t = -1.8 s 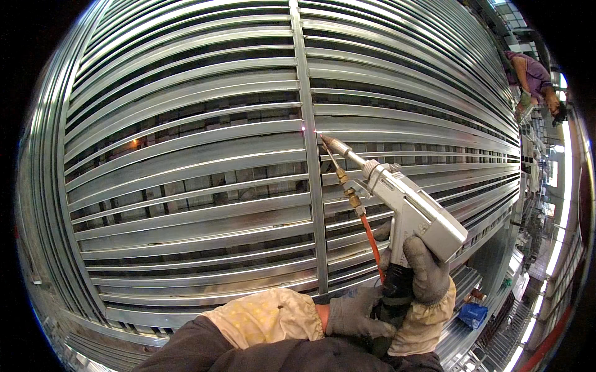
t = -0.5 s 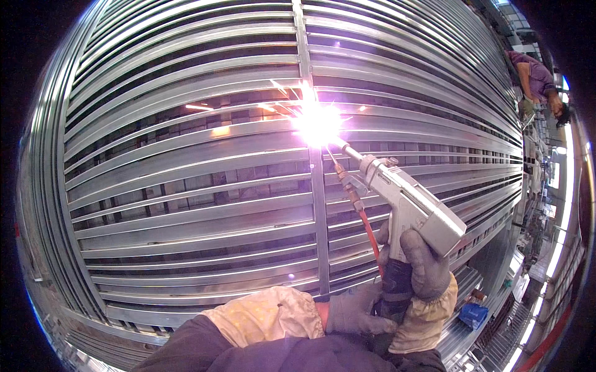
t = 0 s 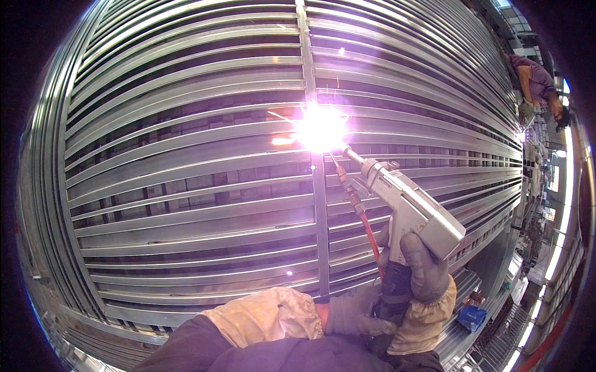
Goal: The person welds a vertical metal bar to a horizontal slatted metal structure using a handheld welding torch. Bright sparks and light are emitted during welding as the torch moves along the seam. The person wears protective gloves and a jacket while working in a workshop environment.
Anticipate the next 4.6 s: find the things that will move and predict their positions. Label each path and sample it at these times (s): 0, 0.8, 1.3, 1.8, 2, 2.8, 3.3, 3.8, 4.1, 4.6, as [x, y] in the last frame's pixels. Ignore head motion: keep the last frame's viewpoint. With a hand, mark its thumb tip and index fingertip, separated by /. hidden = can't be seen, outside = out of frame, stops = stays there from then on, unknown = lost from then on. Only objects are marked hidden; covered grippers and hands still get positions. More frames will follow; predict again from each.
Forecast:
silver handheld welding torch: [405, 205] [406, 206] [406, 209] [404, 212] [404, 214] [405, 217] [410, 232] [402, 223] [400, 219] [400, 218]
left hand: [392, 331]/[405, 300] [389, 332]/[403, 305] [386, 333]/[397, 307] [389, 334]/[399, 308] [389, 335]/[400, 304] [390, 336]/[404, 304] [385, 349]/[407, 320] [386, 341]/[401, 309] [388, 338]/[401, 303] [383, 340]/[397, 298]
right hand: [400, 239]/[397, 216] [400, 241]/[399, 218] [398, 244]/[398, 224] [396, 249]/[400, 228] [397, 248]/[400, 230] [400, 254]/[402, 229] [405, 275]/[410, 239] [396, 262]/[399, 227] [395, 255]/[394, 220] [391, 257]/[395, 233]

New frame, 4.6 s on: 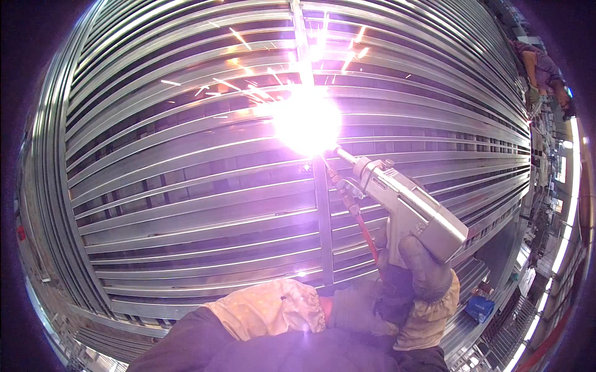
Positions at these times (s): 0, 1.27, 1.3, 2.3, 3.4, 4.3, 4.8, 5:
silver handheld welding torch: [405, 204] [404, 209] [404, 209] [402, 213] [402, 217] [412, 214] stops
left hand: [388, 332]/[403, 288] [386, 334]/[404, 297] [386, 334]/[404, 298] [385, 336]/[403, 300] [384, 341]/[404, 299] [389, 330]/[401, 306] [386, 336]/[405, 297] [386, 337]/[404, 297]
right hand: [396, 244]/[400, 219] [394, 251]/[402, 222] [393, 251]/[402, 222] [393, 252]/[402, 219] [393, 263]/[399, 237] [408, 250]/[404, 222] stops

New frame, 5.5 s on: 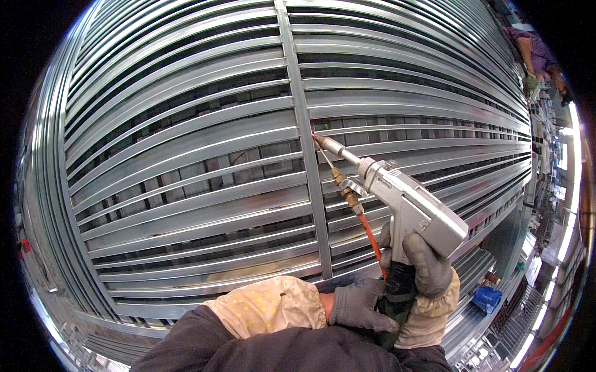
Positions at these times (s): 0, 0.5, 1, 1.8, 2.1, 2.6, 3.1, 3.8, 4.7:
left hand: [389, 329]/[407, 288] [389, 330]/[408, 288] [390, 330]/[407, 292] [395, 324]/[408, 295] [393, 323]/[406, 292] [397, 319]/[412, 284] [396, 319]/[408, 295] [394, 323]/[411, 290] [394, 325]/[410, 288]

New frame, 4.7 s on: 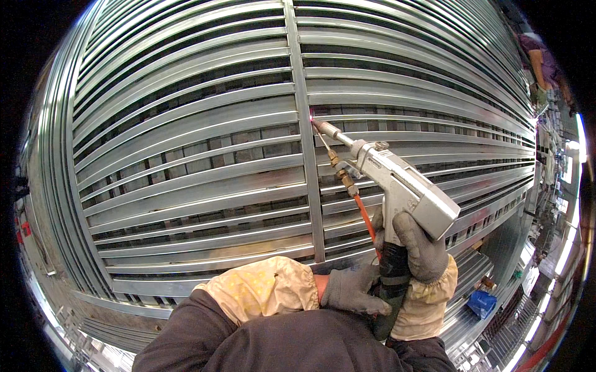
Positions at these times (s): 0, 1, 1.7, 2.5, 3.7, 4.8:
left hand: [383, 314]/[402, 278] [389, 312]/[403, 280] [387, 314]/[404, 282] [386, 315]/[402, 285] [387, 315]/[404, 283] [388, 310]/[396, 293]
right hand: [394, 218]/[393, 190] [395, 215]/[390, 192] [395, 218]/[391, 197] [401, 216]/[390, 202] [393, 219]/[394, 192] [394, 221]/[391, 200]

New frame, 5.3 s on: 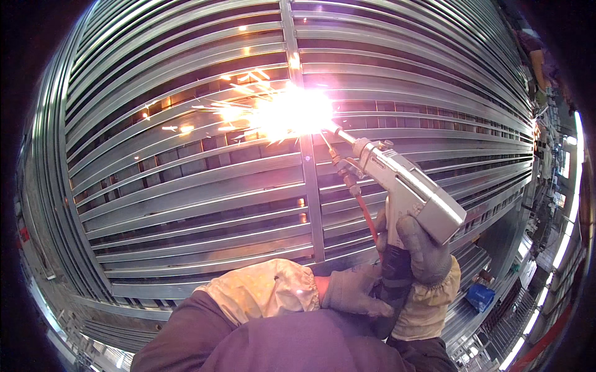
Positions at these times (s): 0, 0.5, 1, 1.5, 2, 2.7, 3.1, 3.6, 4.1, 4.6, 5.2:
left hand: [385, 315]/[400, 285] [386, 310]/[396, 288] [387, 312]/[393, 297] [385, 312]/[396, 293] [388, 312]/[400, 290] [385, 314]/[397, 294] [388, 315]/[402, 292] [383, 320]/[401, 285] [387, 312]/[402, 289] [387, 314]/[403, 289] [385, 314]/[399, 290]
right hand: [397, 222]/[391, 196] [394, 223]/[391, 200] [400, 221]/[393, 206] [393, 225]/[396, 206] [393, 226]/[394, 205] [394, 230]/[395, 207] [393, 228]/[392, 205] [392, 231]/[395, 209] [393, 226]/[391, 204] [393, 226]/[391, 207] [393, 224]/[393, 196]

